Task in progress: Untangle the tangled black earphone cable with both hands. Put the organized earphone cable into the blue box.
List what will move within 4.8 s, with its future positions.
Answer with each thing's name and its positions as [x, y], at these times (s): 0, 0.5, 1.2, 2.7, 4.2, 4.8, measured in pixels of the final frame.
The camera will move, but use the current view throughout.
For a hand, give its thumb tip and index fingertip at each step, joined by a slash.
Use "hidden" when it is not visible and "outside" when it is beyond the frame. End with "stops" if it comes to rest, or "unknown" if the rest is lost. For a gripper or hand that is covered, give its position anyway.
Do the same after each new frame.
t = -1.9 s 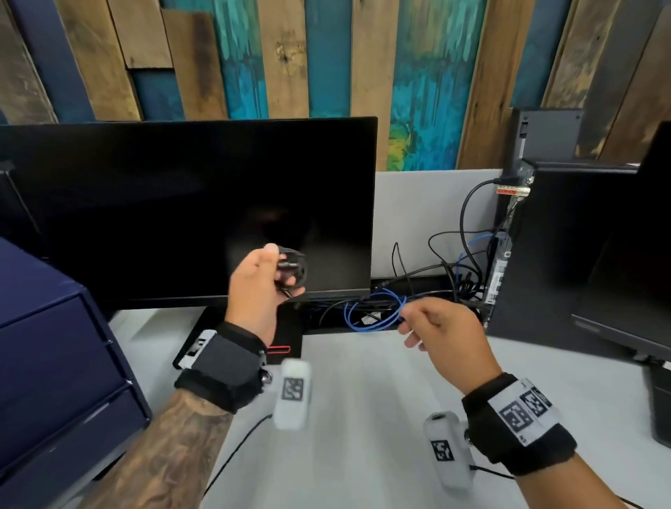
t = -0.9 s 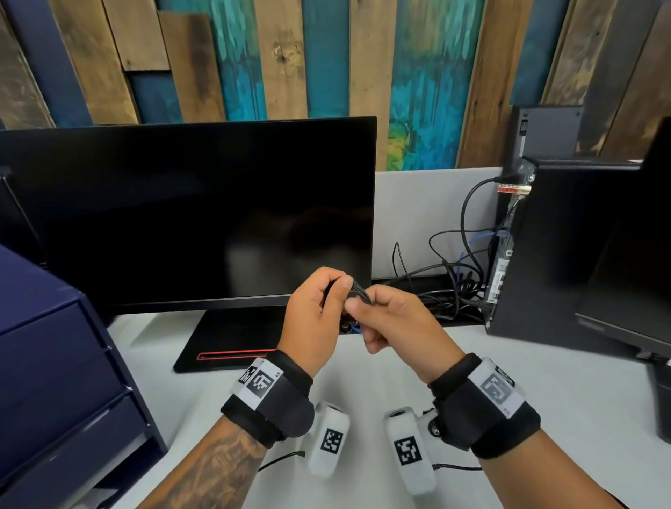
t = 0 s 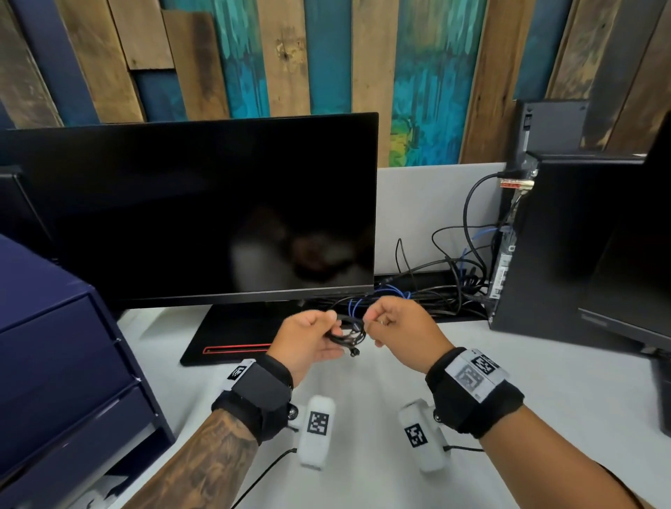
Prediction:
black earphone cable: [349, 334] [350, 372] [348, 376] hidden [270, 347] [270, 347]
blue box drawer with white interior: [58, 373] [58, 373] [58, 373] [58, 373] outside outside
left hand: [333, 313]/[339, 324] [344, 351]/[339, 359] [344, 351]/[336, 354] outside outside outside
right hand: [370, 325]/[367, 326] [375, 375]/[368, 373] [360, 366]/[371, 373] [33, 504]/[46, 474] outside outside/[29, 476]

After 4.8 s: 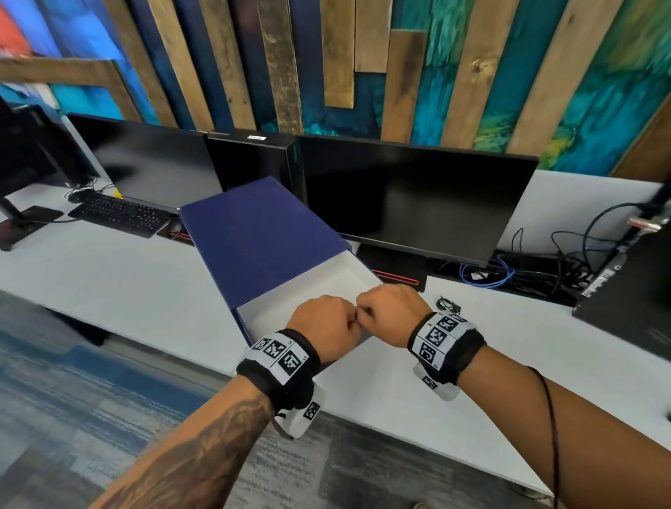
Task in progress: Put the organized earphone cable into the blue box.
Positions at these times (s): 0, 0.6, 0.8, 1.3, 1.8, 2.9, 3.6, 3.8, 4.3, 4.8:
black earphone cable: [448, 305] [448, 304] [448, 304] [449, 303] [446, 307] [401, 244] [372, 316] [367, 326] stops
blue box drawer with white interior: [306, 304] [308, 322] stops
left hand: [355, 317]/[348, 331] [419, 291]/[418, 304] [461, 295]/[460, 296] [445, 331]/[443, 318] [439, 327]/[441, 317] [392, 246]/[399, 237] [363, 315]/[366, 312] [365, 320]/[367, 318] [428, 262]/[434, 261] [430, 340]/[428, 326]
right hand: [358, 307]/[371, 320] [413, 274]/[410, 277] [454, 284]/[448, 282] [457, 318]/[452, 302] [447, 329]/[447, 314] [413, 253]/[417, 238] [375, 303]/[373, 303] [375, 312]/[381, 322] [426, 272]/[423, 272] [445, 314]/[439, 307]

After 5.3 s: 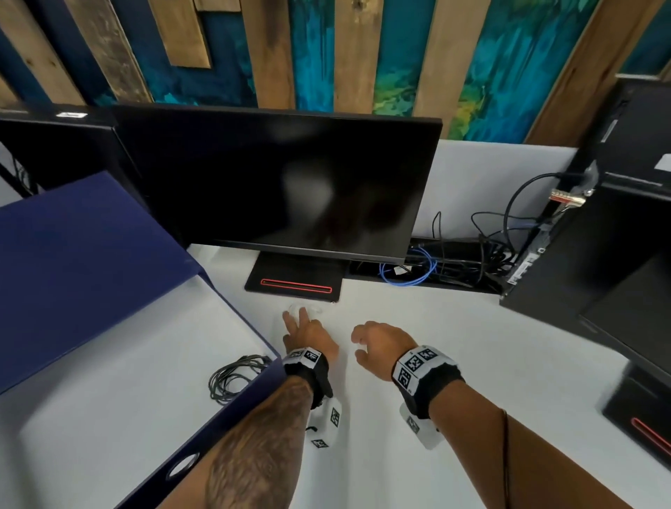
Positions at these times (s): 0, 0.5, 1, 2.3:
white earphone cable: [307, 313] [340, 350] [342, 276] [149, 443]
blue box drawer with white interior: [136, 404] [136, 404] [136, 404] [89, 445]
left hand: [321, 341]/[317, 325] [333, 354]/[338, 348] [327, 278]/[335, 257] [95, 336]/[116, 303]
right hand: [359, 346]/[353, 333] [362, 357]/[361, 330] [358, 280]/[349, 265] [170, 464]/[152, 405]

